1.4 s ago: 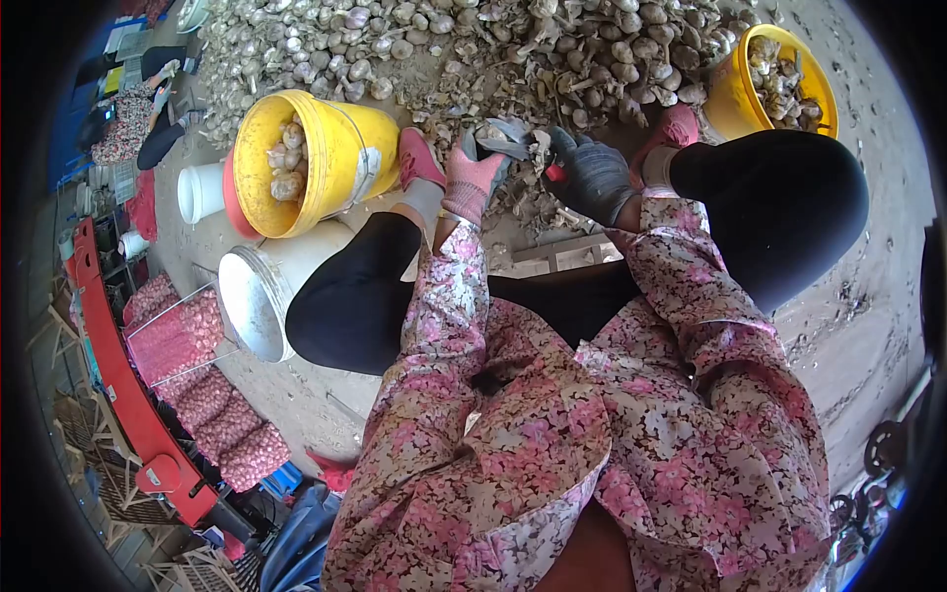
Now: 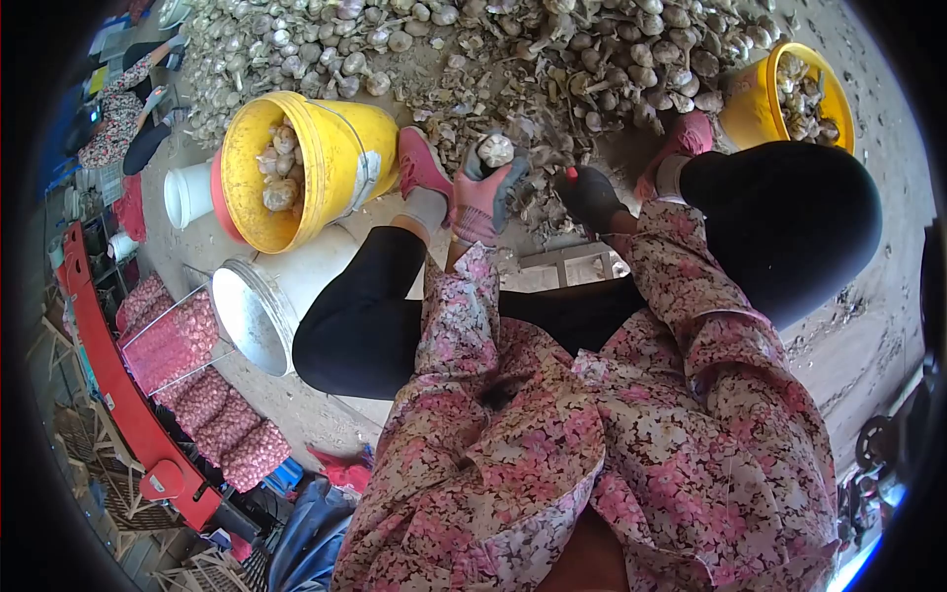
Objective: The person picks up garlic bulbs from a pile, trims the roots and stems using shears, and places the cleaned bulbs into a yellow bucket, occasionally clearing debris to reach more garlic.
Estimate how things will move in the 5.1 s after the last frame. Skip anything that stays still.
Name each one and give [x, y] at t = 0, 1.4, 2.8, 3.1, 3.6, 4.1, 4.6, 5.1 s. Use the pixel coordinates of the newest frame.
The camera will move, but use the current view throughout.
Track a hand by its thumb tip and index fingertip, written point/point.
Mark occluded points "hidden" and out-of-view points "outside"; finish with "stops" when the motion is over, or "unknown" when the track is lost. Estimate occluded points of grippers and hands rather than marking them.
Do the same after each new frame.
red-handled shears: [568, 169] [568, 151] [536, 173] [551, 167] [568, 150] [545, 137] [547, 175] [558, 134]
purplish garlic bulb: [496, 149] [517, 129] [460, 155] [392, 147] [350, 6] stops
white garlic bulb: hidden hidden hidden hidden [452, 60] [444, 96] [343, 58] hidden
left hand: [511, 162]/[499, 141] [544, 140]/[521, 113] [447, 136]/[461, 135] [370, 119]/[397, 105] [461, 61]/[446, 58] [405, 75]/[430, 63] [357, 78]/[348, 58] [385, 84]/[370, 82]
right hand: [557, 183]/[566, 187] [575, 172]/[588, 137] [532, 183]/[531, 202] [548, 163]/[547, 182] [549, 154]/[551, 166] [529, 149]/[538, 141] [530, 179]/[534, 181] [539, 143]/[543, 153]

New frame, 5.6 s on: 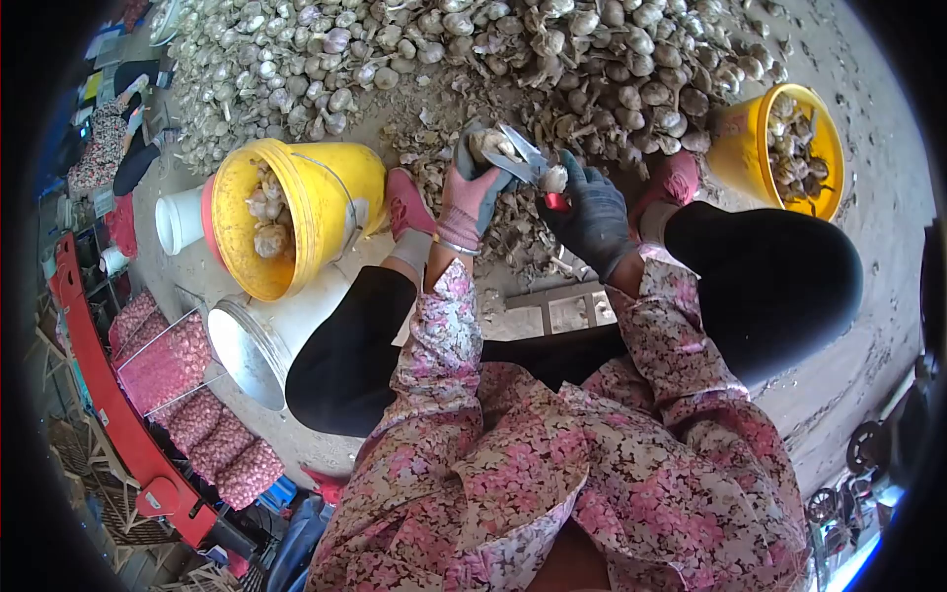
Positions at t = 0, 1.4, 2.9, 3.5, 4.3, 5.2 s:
red-handled shears: [543, 178] [579, 233] [569, 216] [550, 223] [561, 234] [592, 201]
pale garlic bulb: [493, 145] [486, 240] [540, 183] [497, 203] [509, 219] [249, 220]
left hand: [498, 165]/[481, 133] [451, 230]/[467, 219] [510, 156]/[550, 155] [505, 218]/[482, 175] [509, 233]/[490, 195] [251, 208]/[239, 228]
right hand: [549, 202]/[569, 156] [559, 253]/[562, 262] [564, 237]/[568, 225] [560, 250]/[579, 200] [563, 248]/[568, 241] [562, 204]/[559, 218]

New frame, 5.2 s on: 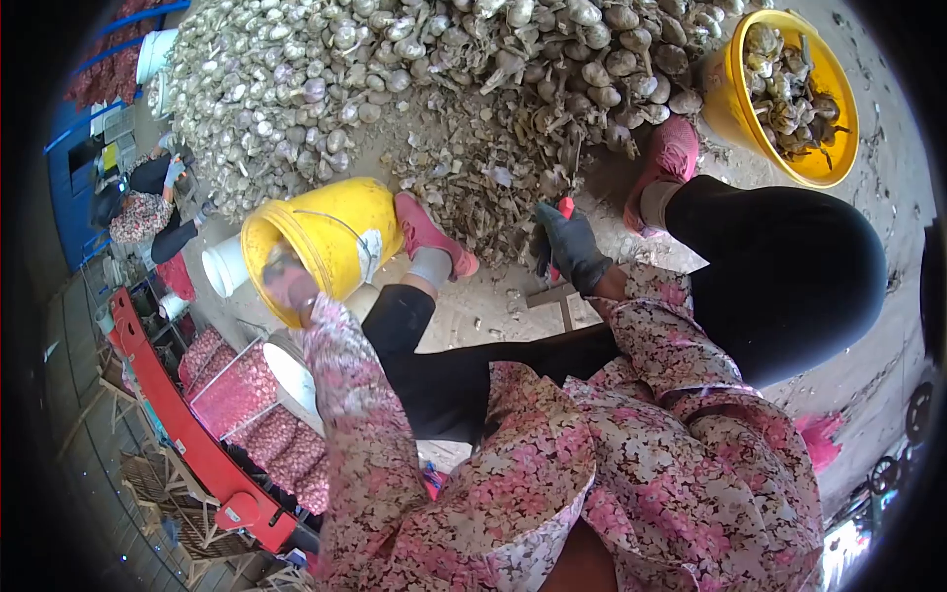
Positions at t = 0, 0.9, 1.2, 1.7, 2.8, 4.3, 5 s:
red-handled shears: [568, 198] [580, 184] [596, 172] [560, 207] [531, 230] [539, 195] [504, 261]
small garlic bulb: hidden hidden [506, 63] [505, 179] [487, 201] [496, 233] [441, 306]
long-stemmed garlic bulb: hidden hidden hidden hidden hidden [478, 171] [419, 256]
left hand: [277, 257]/[272, 274] [482, 107]/[463, 90] [531, 65]/[511, 63] [510, 194]/[505, 168] [477, 215]/[497, 198] [492, 200]/[484, 168] [412, 285]/[419, 281]
right hand: [536, 209]/[538, 222] [549, 188]/[547, 202] [564, 180]/[564, 188] [577, 230]/[588, 177] [518, 253]/[525, 266] [549, 221]/[558, 179] [492, 295]/[494, 257]

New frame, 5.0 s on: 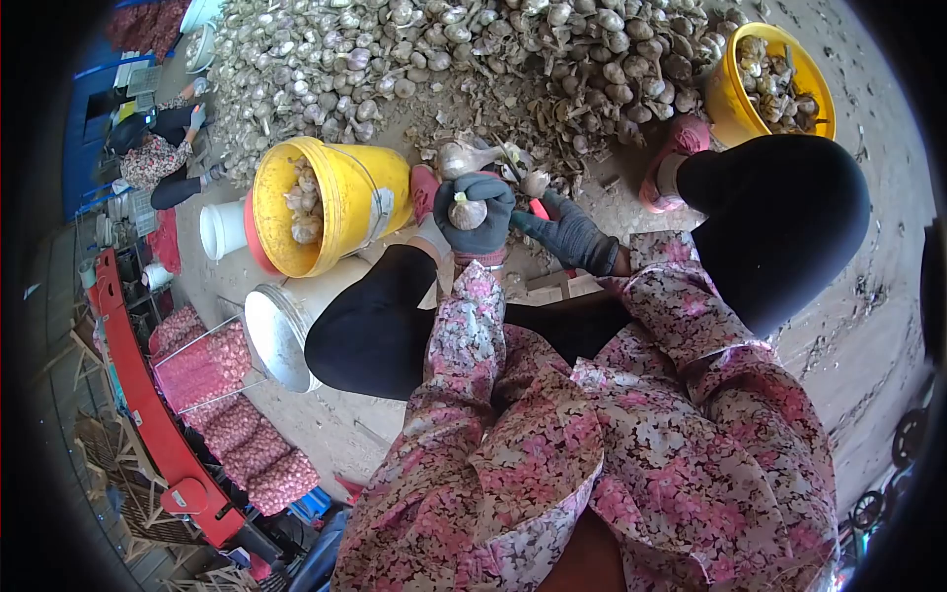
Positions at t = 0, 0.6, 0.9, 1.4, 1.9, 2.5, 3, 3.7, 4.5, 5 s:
red-handled shears: [528, 192] [567, 181] [573, 172] [600, 121] [559, 164] [542, 175] [567, 206] [564, 170] [562, 143] [557, 180]
small garlic bulb: [468, 213] [288, 219] hidden hidden hidden hidden hidden hidden hidden hidden
cream garlic bulb: hidden hidden hidden [559, 52] [519, 120] [497, 160] [522, 180] hidden hidden hidden
white garlic bulb: hidden hidden hidden hidden hidden [499, 88] [499, 88] [499, 88] [517, 109] [508, 154]
left hand: [444, 185]/[451, 185] [287, 217]/[297, 174] [520, 23]/[512, 8] [567, 69]/[556, 34] [516, 119]/[530, 120] [515, 172]/[496, 153] [529, 197]/[515, 166] [469, 102]/[463, 99] [524, 129]/[507, 93] [527, 172]/[483, 126]
right hand: [515, 220]/[518, 193] [541, 187]/[542, 200] [549, 172]/[547, 185] [580, 130]/[593, 130] [544, 183]/[546, 173] [550, 197]/[562, 151] [568, 213]/[575, 208] [546, 181]/[552, 188] [559, 166]/[573, 146] [564, 201]/[575, 154]

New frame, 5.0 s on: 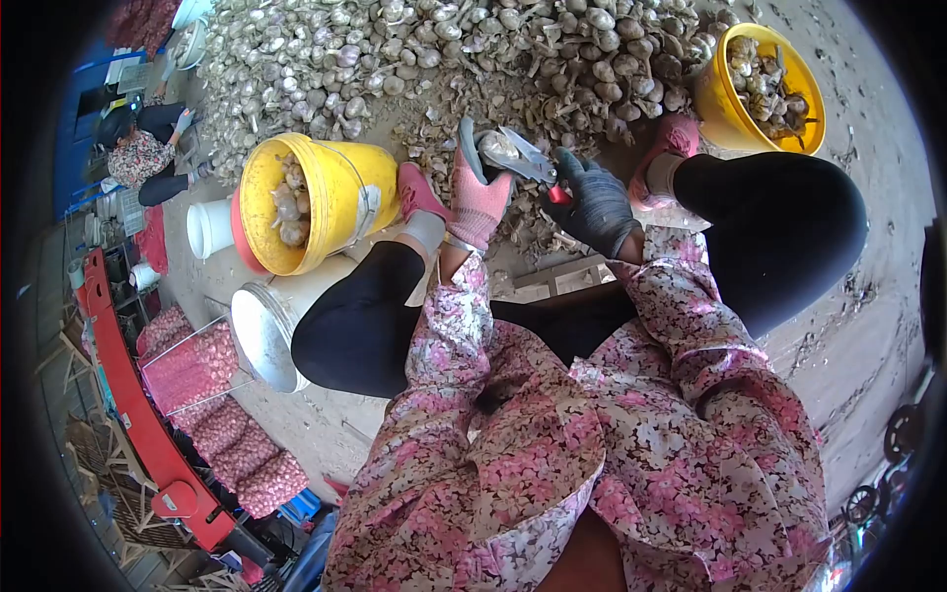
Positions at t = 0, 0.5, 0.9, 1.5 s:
red-handled shears: [546, 176] [553, 183] [552, 178] [531, 189]
white garlic bulb: [497, 149] [507, 157] [467, 168] [486, 167]
left hand: [516, 168]/[473, 121] [524, 176]/[485, 129] [462, 157]/[474, 157] [483, 172]/[475, 157]
right hand: [553, 197]/[565, 150] [560, 203]/[566, 190] [535, 206]/[542, 198] [523, 214]/[538, 189]

